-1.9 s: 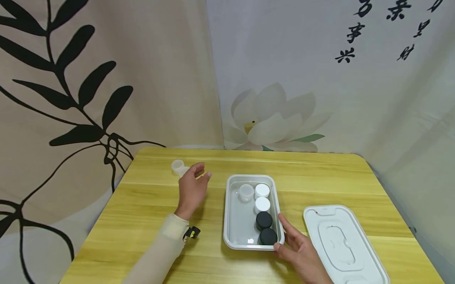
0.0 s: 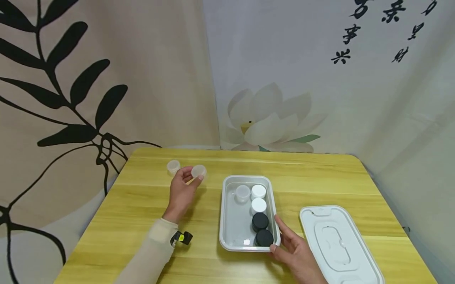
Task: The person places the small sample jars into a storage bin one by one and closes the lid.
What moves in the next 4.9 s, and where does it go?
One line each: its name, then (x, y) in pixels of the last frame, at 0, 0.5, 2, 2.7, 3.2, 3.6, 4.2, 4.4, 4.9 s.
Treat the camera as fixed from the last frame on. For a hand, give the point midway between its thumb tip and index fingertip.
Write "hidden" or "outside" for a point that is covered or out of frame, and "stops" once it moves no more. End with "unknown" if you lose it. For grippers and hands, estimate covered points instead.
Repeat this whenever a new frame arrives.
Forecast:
small translucent sample jar: (199, 172) (225, 183) (246, 204) (247, 208) (246, 209) (242, 208) stops
left hand: (193, 172) (219, 181) (240, 201) (236, 208) (236, 210) (240, 200) (193, 167) (176, 163) (166, 164)

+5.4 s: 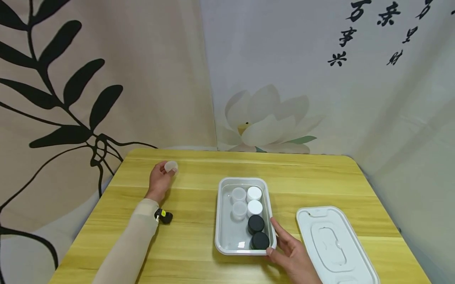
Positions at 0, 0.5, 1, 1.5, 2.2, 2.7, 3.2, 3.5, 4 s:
small translucent sample jar: (171, 167) (185, 167) (216, 185) (238, 208) (241, 220) stops
left hand: (167, 165) (181, 166) (213, 183) (235, 205) (239, 220) (237, 224) stops

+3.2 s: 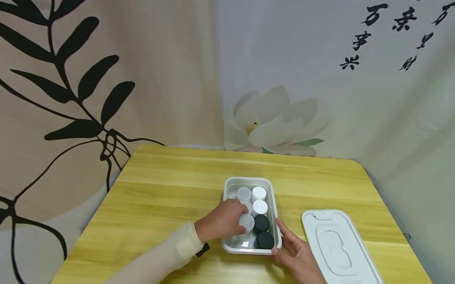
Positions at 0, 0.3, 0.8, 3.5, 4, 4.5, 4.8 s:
white plastic bin lid: (339, 249) (339, 249) (339, 249) (339, 249) (349, 251) (360, 236) (358, 215)
left hand: (242, 224) (240, 223) (241, 223) (318, 279) (320, 272) (327, 254) (317, 233)

